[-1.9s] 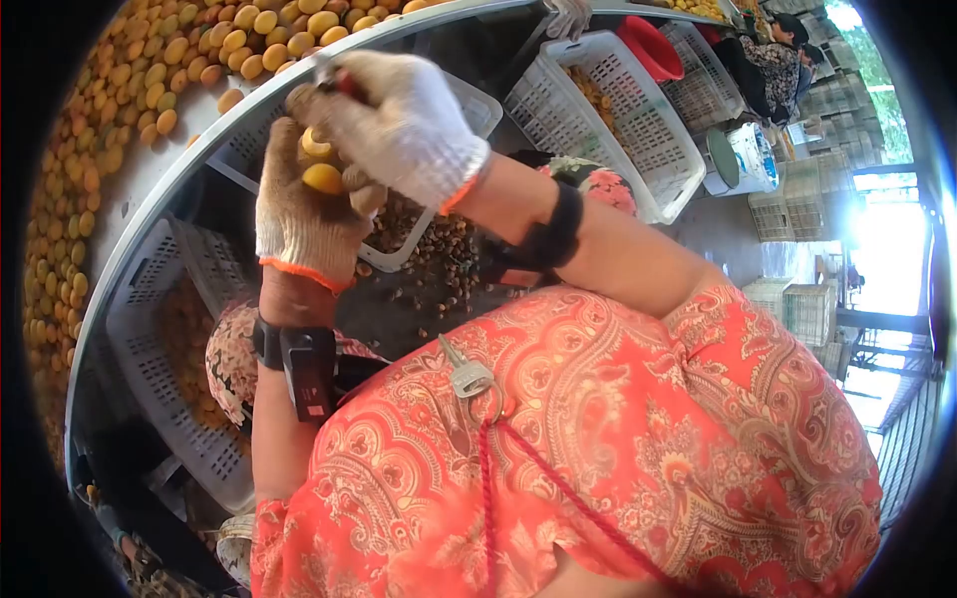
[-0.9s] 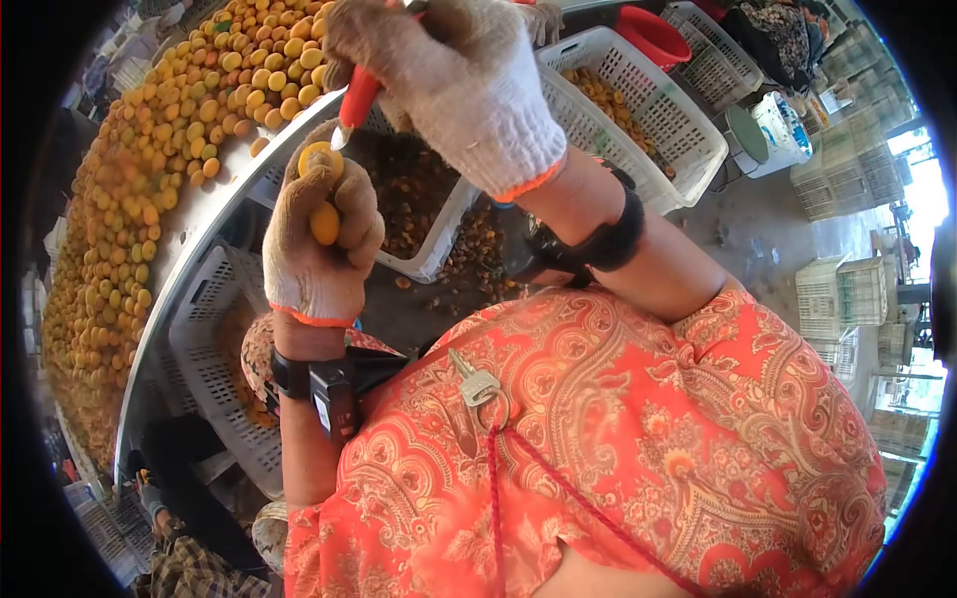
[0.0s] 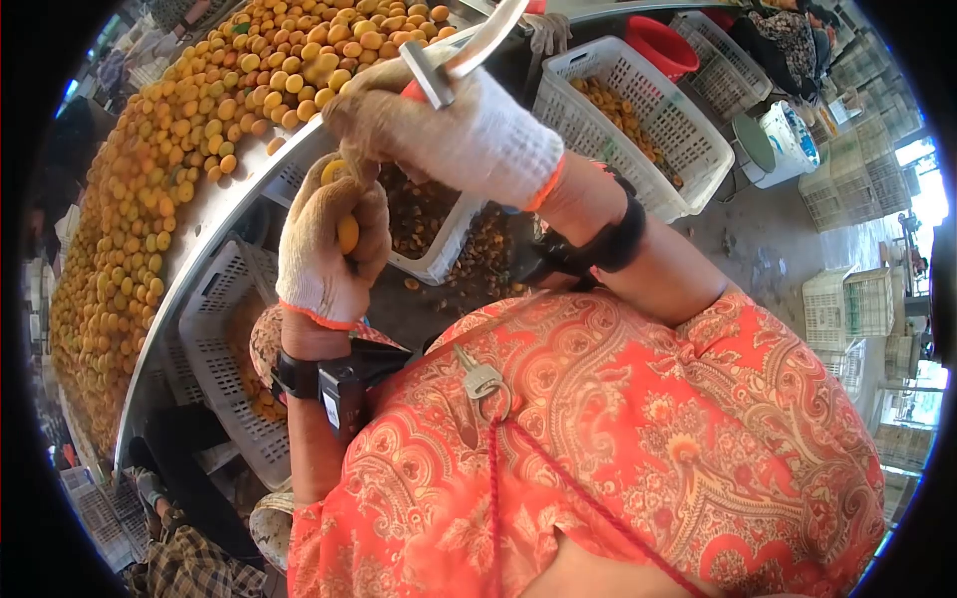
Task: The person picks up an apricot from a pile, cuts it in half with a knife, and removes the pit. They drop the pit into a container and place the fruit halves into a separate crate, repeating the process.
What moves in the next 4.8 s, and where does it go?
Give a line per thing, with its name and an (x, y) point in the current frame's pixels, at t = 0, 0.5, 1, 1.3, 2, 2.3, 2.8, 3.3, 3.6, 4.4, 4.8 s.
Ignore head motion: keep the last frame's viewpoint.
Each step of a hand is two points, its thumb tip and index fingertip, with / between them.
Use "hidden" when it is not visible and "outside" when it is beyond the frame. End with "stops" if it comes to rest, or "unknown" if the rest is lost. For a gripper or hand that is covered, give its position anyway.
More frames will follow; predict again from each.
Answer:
red-handled pitting knife: (431, 79) (444, 74) (487, 72) (466, 92) (482, 87) (484, 87) (471, 80) (464, 105) (467, 107) (393, 166) (422, 164)
apricot: (342, 202) (343, 197) (363, 188) (361, 197) (363, 192) (362, 187) (364, 189) (356, 198) (365, 197) (380, 215) (403, 218)
left hand: (348, 182)/(366, 161) (359, 183)/(367, 164) (361, 152)/(384, 146) (351, 147)/(369, 134) (326, 147)/(372, 158) (325, 149)/(387, 169) (328, 145)/(364, 161) (324, 145)/(370, 152) (336, 140)/(378, 180) (341, 138)/(383, 167) (368, 138)/(408, 165)
right hand: (335, 111)/(349, 140) (367, 106)/(374, 142) (406, 60)/(414, 113) (385, 81)/(381, 123) (412, 79)/(411, 118) (428, 64)/(430, 106) (386, 87)/(385, 120) (429, 70)/(422, 102) (446, 62)/(433, 92) (381, 173)/(363, 145) (412, 176)/(407, 150)

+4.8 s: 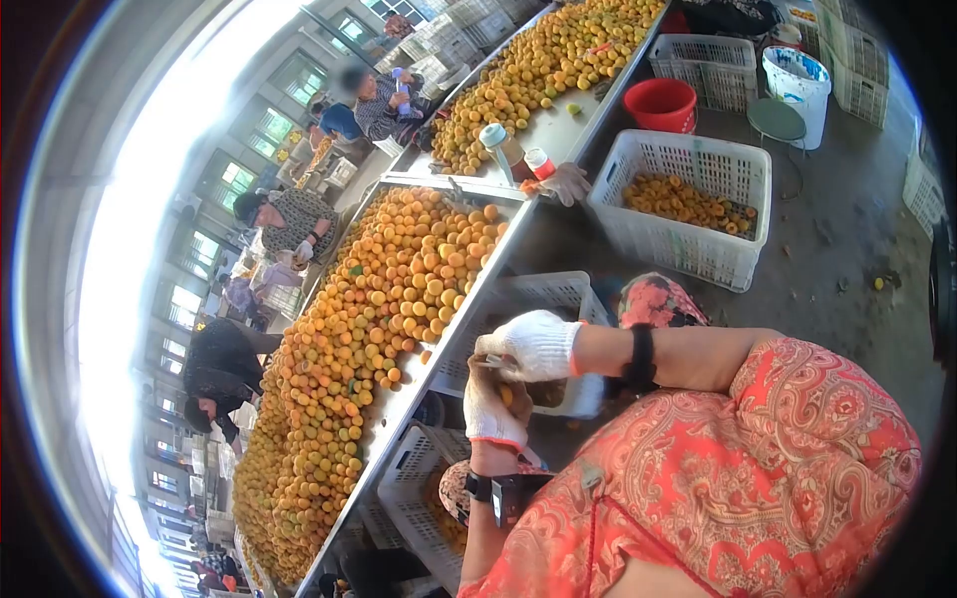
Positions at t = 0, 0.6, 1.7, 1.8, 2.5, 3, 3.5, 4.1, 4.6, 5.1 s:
red-handled pitting knife: (501, 362) (507, 356) (595, 330) (589, 336) (558, 347) (562, 346) (570, 344) (569, 349) (567, 357) (540, 335)
apricot: (505, 393) (513, 389) (415, 462) (405, 474) hidden hidden hidden hidden hidden hidden
apricot: hidden hidden hidden hidden hidden hidden hidden hidden (426, 301) (424, 353)
left hand: (468, 357)/(496, 363) (486, 351)/(510, 367) (392, 447)/(410, 441) (387, 462)/(398, 458) (345, 442)/(352, 437) (423, 311)/(421, 297) (445, 293)/(445, 283) (444, 310)/(446, 290) (437, 305)/(427, 289) (423, 370)/(419, 341)
right hand: (498, 371)/(490, 357) (511, 361)/(505, 354) (582, 349)/(585, 351) (570, 348)/(575, 353) (542, 361)/(552, 368) (543, 358)/(565, 370) (559, 355)/(578, 360) (560, 361)/(576, 361) (570, 367)/(576, 366) (536, 351)/(549, 352)

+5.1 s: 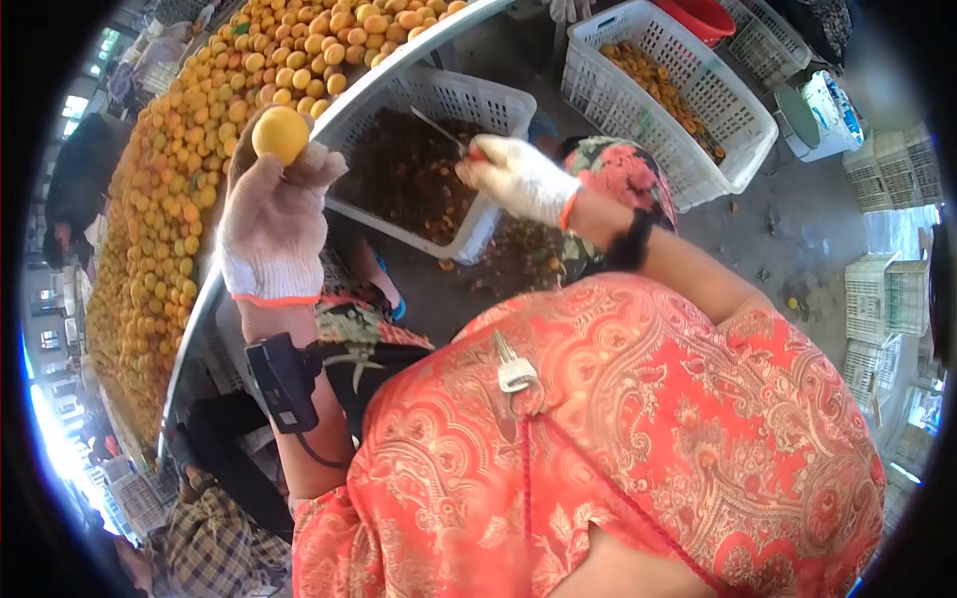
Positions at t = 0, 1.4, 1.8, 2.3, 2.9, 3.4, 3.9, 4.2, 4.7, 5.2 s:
red-handled pitting knife: (471, 151) (420, 193) (411, 181) (417, 189) (410, 208) (411, 189) (416, 200) (422, 101) (400, 99) (413, 119)
apricot: (280, 135) (315, 153) (313, 158) (349, 160) (361, 183) (350, 146) (340, 162) (390, 163) (390, 148) hidden
left hand: (269, 166)/(278, 113) (299, 190)/(312, 107) (292, 189)/(320, 110) (332, 163)/(347, 124) (324, 172)/(360, 140) (302, 151)/(371, 131) (297, 163)/(354, 144) (393, 160)/(409, 123) (374, 136)/(408, 118) (390, 128)/(450, 115)
right hand: (460, 172)/(473, 179) (396, 243)/(423, 205) (407, 224)/(423, 194) (406, 225)/(428, 208) (396, 242)/(418, 218) (397, 222)/(426, 197) (403, 224)/(428, 199) (395, 135)/(421, 124) (380, 117)/(397, 128) (394, 143)/(417, 131)

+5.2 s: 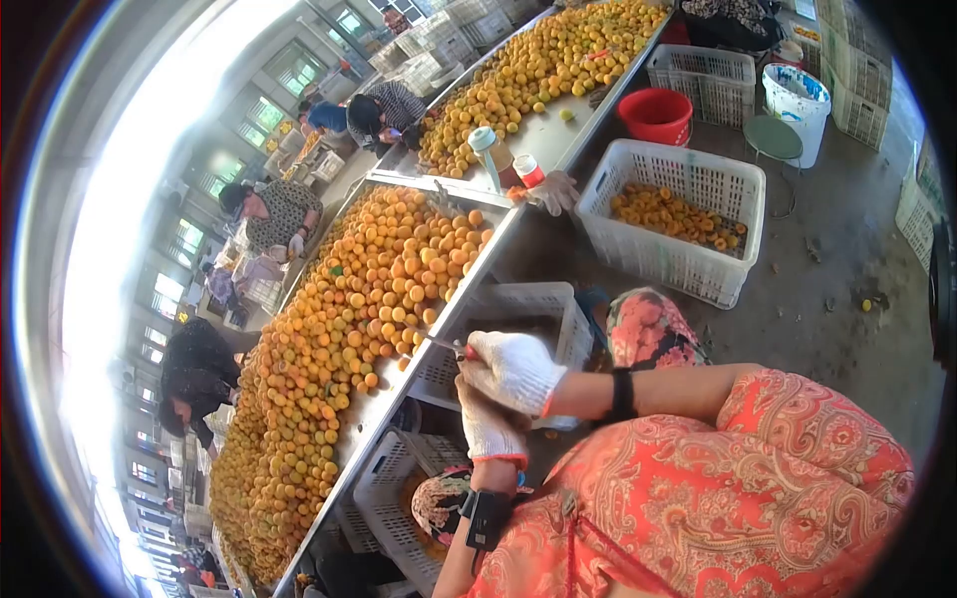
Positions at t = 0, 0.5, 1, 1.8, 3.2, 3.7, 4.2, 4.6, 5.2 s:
red-handled pitting knife: (468, 351) (474, 378) (504, 405) (473, 345) (424, 368) (445, 349) (487, 310) (524, 275) (543, 279)
apricot: hidden hidden hidden (512, 411) (459, 447) (477, 432) (504, 435) (508, 399) (372, 491)
left hand: (458, 357)/(489, 341) (466, 375)/(505, 368) (509, 387)/(546, 395) (487, 381)/(510, 379) (463, 447)/(451, 409) (482, 423)/(482, 405) (532, 439)/(527, 426) (509, 373)/(514, 376) (358, 470)/(360, 475)
right hand: (461, 366)/(473, 356) (478, 389)/(486, 374) (507, 412)/(510, 400) (467, 368)/(477, 365) (384, 372)/(403, 383) (395, 363)/(415, 377) (458, 304)/(471, 344) (496, 261)/(502, 303) (521, 295)/(531, 303)

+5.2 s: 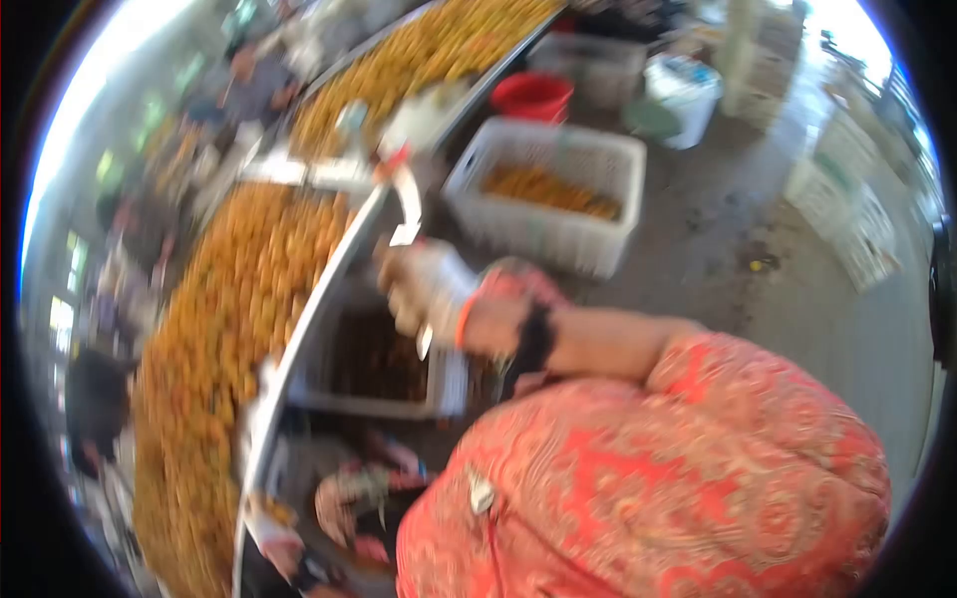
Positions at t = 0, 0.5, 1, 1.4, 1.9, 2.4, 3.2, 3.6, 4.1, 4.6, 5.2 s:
red-handled pitting knife: (404, 247) (396, 271) (405, 290) (407, 287) (393, 280) (355, 356) (363, 378) (364, 370) (364, 348) stops
apricot: hidden hidden hidden (283, 289) (269, 302) (297, 364) (310, 373) (310, 361) (333, 345) (319, 345) (320, 346)
left hand: (254, 490)/(257, 495) (229, 429)/(233, 420) (268, 307)/(269, 300) (290, 299)/(285, 277) (275, 307)/(269, 286) (302, 372)/(292, 345) (320, 381)/(303, 350) (307, 366)/(312, 367) (323, 344)/(315, 333) (315, 357)/(318, 332) (295, 356)/(327, 329)
right hand: (381, 265)/(393, 273) (378, 280)/(389, 287) (396, 303)/(405, 307) (401, 297)/(411, 301) (386, 290)/(391, 298) (354, 379)/(362, 368) (372, 394)/(382, 378) (373, 391)/(382, 373) (361, 375)/(365, 370) (360, 381)/(372, 352) (363, 373)/(354, 343)

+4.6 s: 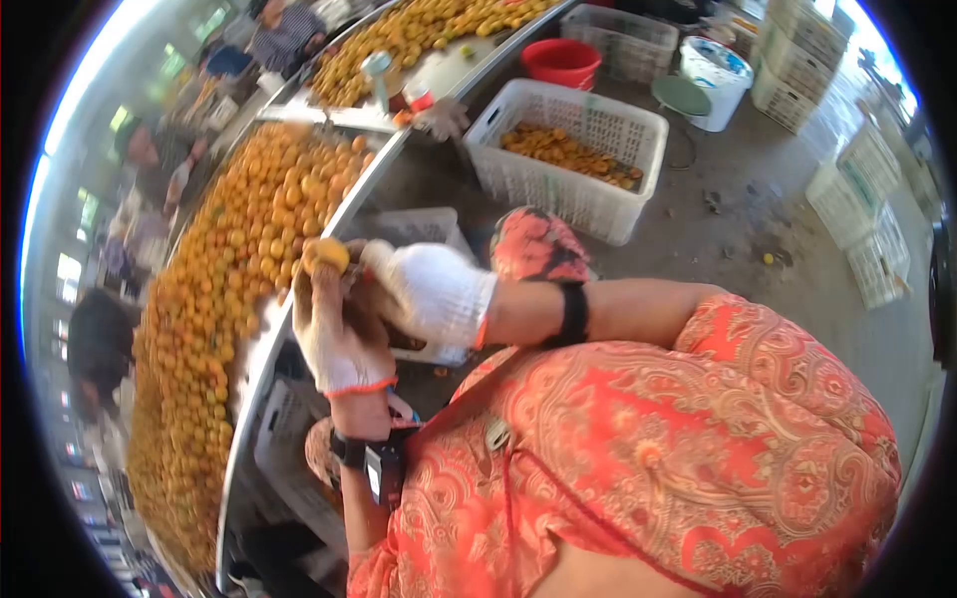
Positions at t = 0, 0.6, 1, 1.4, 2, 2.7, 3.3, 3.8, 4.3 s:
red-handled pitting knife: (363, 263) (366, 271) (369, 266) (363, 265) (362, 290) (326, 249) (337, 240) (325, 245) (322, 279)
apricot: (326, 257) (327, 259) (332, 252) (330, 253) (308, 282) (329, 282) (332, 282) hidden hidden
left hand: (320, 268)/(326, 245) (300, 266)/(336, 245) (302, 262)/(336, 237) (292, 256)/(332, 243) (276, 279)/(311, 267) (337, 290)/(332, 257) (326, 280)/(330, 259) (332, 291)/(354, 283) (303, 300)/(336, 271)
right hand: (363, 298)/(379, 272) (367, 292)/(362, 263) (370, 288)/(366, 257) (364, 288)/(355, 250) (356, 320)/(364, 300) (316, 273)/(330, 246) (314, 257)/(342, 260) (311, 263)/(328, 272) (318, 299)/(328, 287)

